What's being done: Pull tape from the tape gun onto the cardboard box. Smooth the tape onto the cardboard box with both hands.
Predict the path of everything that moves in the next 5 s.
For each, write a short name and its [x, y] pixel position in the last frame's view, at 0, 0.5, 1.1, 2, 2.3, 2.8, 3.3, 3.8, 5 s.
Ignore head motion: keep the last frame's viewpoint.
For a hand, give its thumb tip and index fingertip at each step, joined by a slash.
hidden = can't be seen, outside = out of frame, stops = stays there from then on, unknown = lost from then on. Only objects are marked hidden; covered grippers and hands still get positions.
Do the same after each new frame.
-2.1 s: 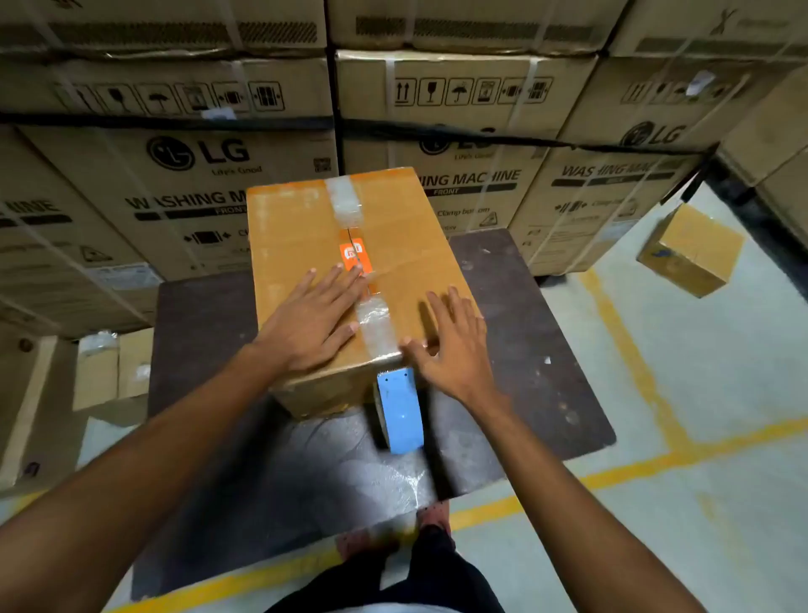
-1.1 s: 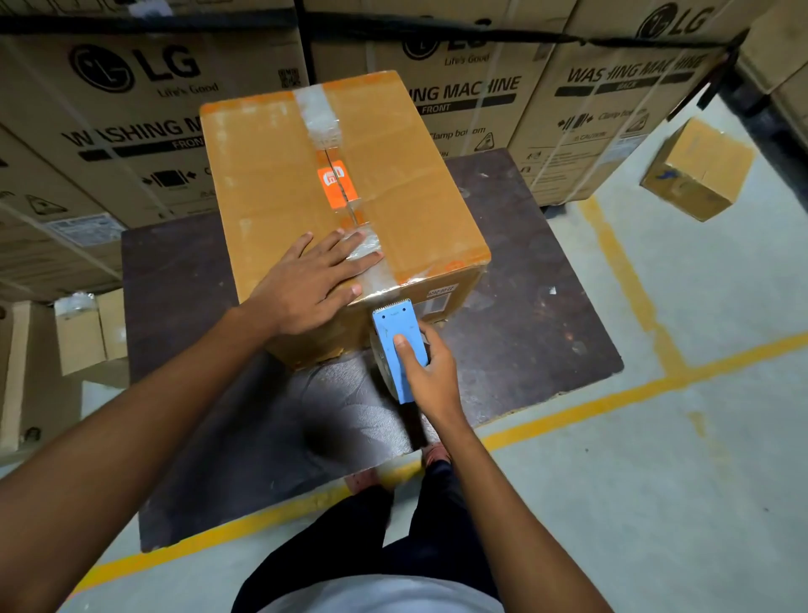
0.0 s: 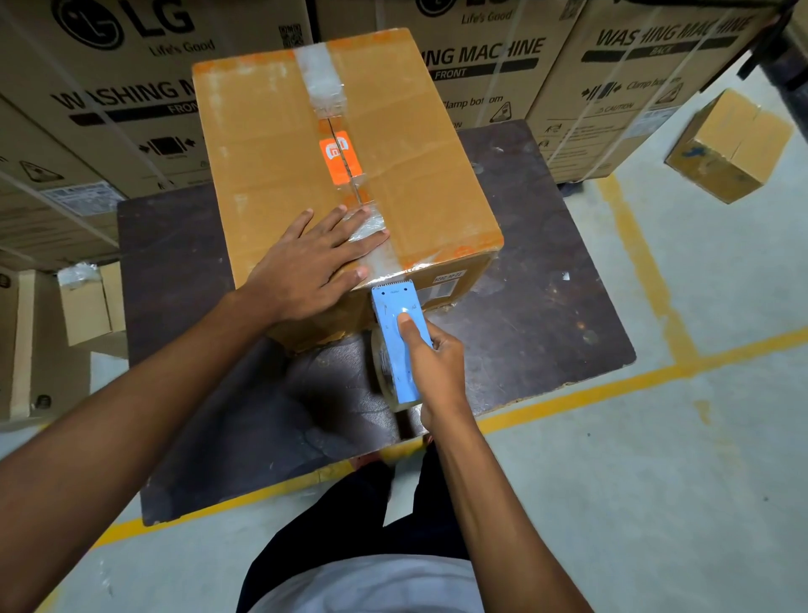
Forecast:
blue tape gun with clear tape roll: [399, 344] [398, 344] [401, 343] [411, 351] [414, 347] [425, 330] [406, 283] [389, 273] [377, 226]
left hand: [365, 265]/[384, 227] [365, 266]/[384, 227] [363, 265]/[384, 226] [382, 283]/[386, 224] [374, 286]/[384, 225] [366, 260]/[381, 223] [370, 209]/[383, 180] [369, 202]/[366, 183] [348, 136]/[340, 94]
right hand: [403, 314]/[398, 316] [404, 316]/[395, 320] [404, 317]/[398, 316] [419, 327]/[416, 316] [422, 325]/[419, 314] [406, 310]/[432, 305] [423, 224]/[413, 242] [409, 200]/[370, 234] [373, 156]/[360, 199]

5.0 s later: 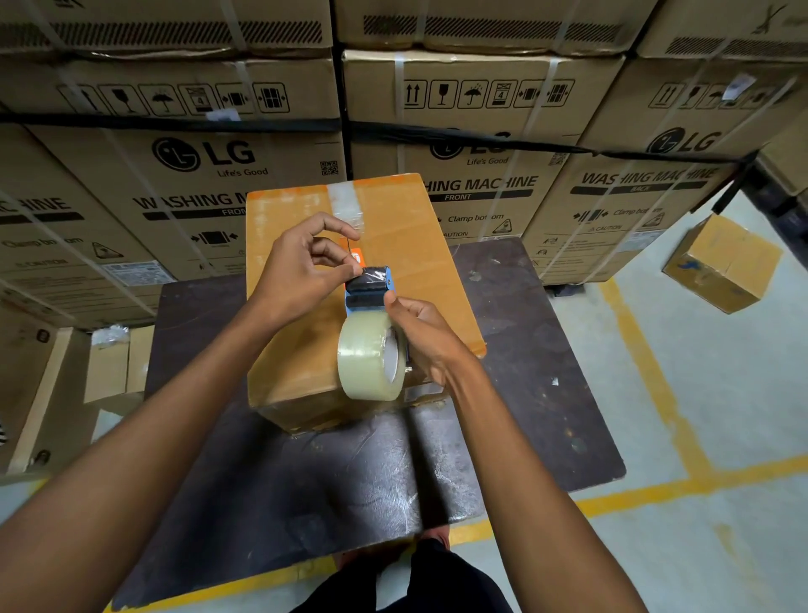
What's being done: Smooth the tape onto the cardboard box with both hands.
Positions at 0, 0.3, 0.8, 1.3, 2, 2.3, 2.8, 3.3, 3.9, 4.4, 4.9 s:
blue tape gun with clear tape roll: [372, 339] [387, 325] [391, 322] stops
left hand: [357, 269]/[354, 240] [363, 262]/[354, 234] [369, 260]/[356, 236] [365, 257]/[354, 234] [368, 327]/[356, 299] [386, 342]/[385, 307] [391, 320]/[395, 298] [400, 324]/[403, 312] [400, 348]/[401, 320] [347, 268]/[345, 254] [364, 256]/[368, 254]
right hand: [374, 286]/[363, 312] [393, 282]/[390, 287] [396, 257]/[394, 260] [401, 237]/[394, 259] [388, 254]/[389, 257] [384, 253]/[383, 260] [373, 257]/[381, 264] [371, 258]/[379, 258] [364, 242]/[372, 243] [357, 243]/[374, 234] [369, 240]/[379, 216]

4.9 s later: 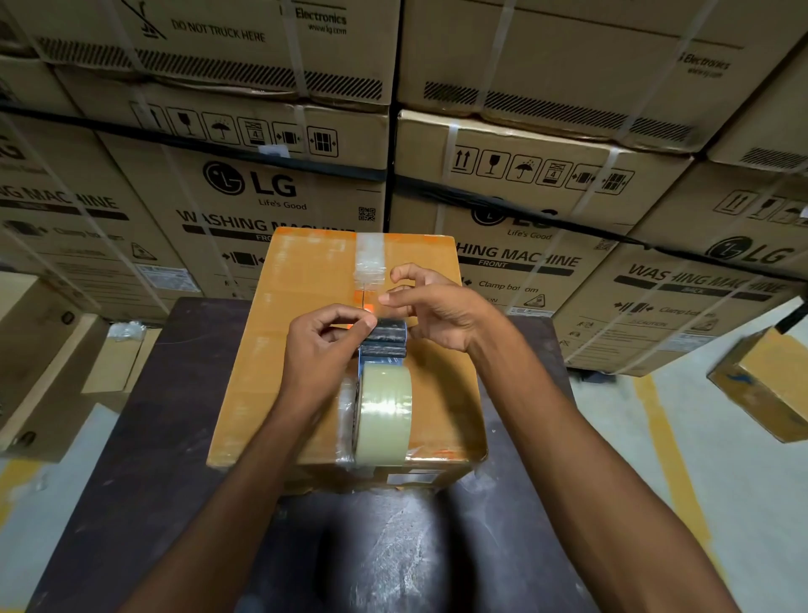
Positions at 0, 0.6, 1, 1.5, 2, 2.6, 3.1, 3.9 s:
left hand: [369, 322]/[373, 321] [366, 320]/[370, 319] [371, 316]/[374, 315] [369, 305]/[374, 306] [370, 306]/[374, 301] [368, 302]/[373, 298] [368, 307]/[374, 301] [371, 306]/[376, 306]
right hand: [378, 306]/[394, 283] [414, 298]/[415, 298] [405, 321]/[419, 306] [404, 319]/[412, 311] [410, 316]/[412, 309] [406, 315]/[407, 307] stops

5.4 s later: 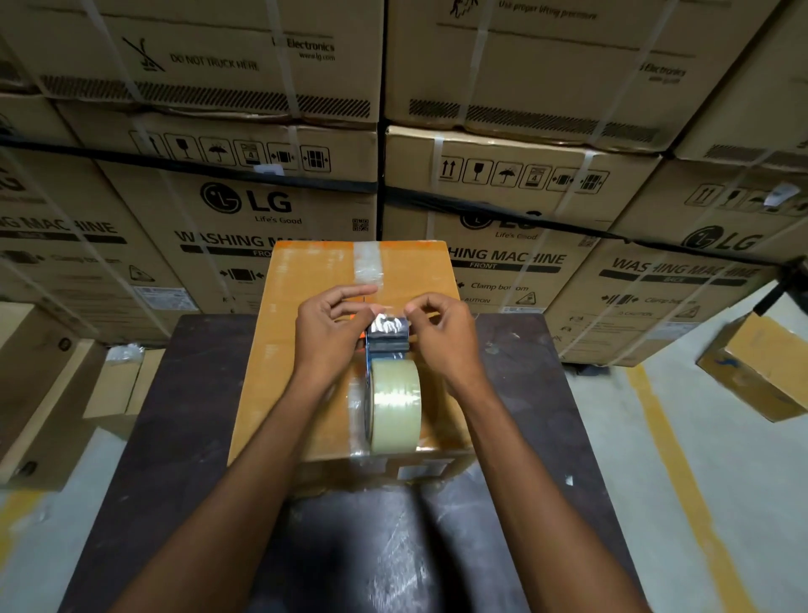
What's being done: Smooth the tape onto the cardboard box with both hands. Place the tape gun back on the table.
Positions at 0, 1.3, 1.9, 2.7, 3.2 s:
blue tape gun with clear tape roll: [391, 388] [390, 383] [389, 380] [537, 366] [489, 416]
brown cardboard box with orange label: [355, 358] [355, 358] [355, 358] [364, 353] [378, 347]
left hand: [377, 310]/[373, 292] [379, 307]/[374, 283] [379, 303]/[374, 283] [469, 384]/[450, 342] [471, 385]/[451, 341]
right hand: [408, 305]/[402, 316] [412, 303]/[406, 315] [392, 372]/[403, 354] [540, 369]/[542, 352] [491, 401]/[485, 406]

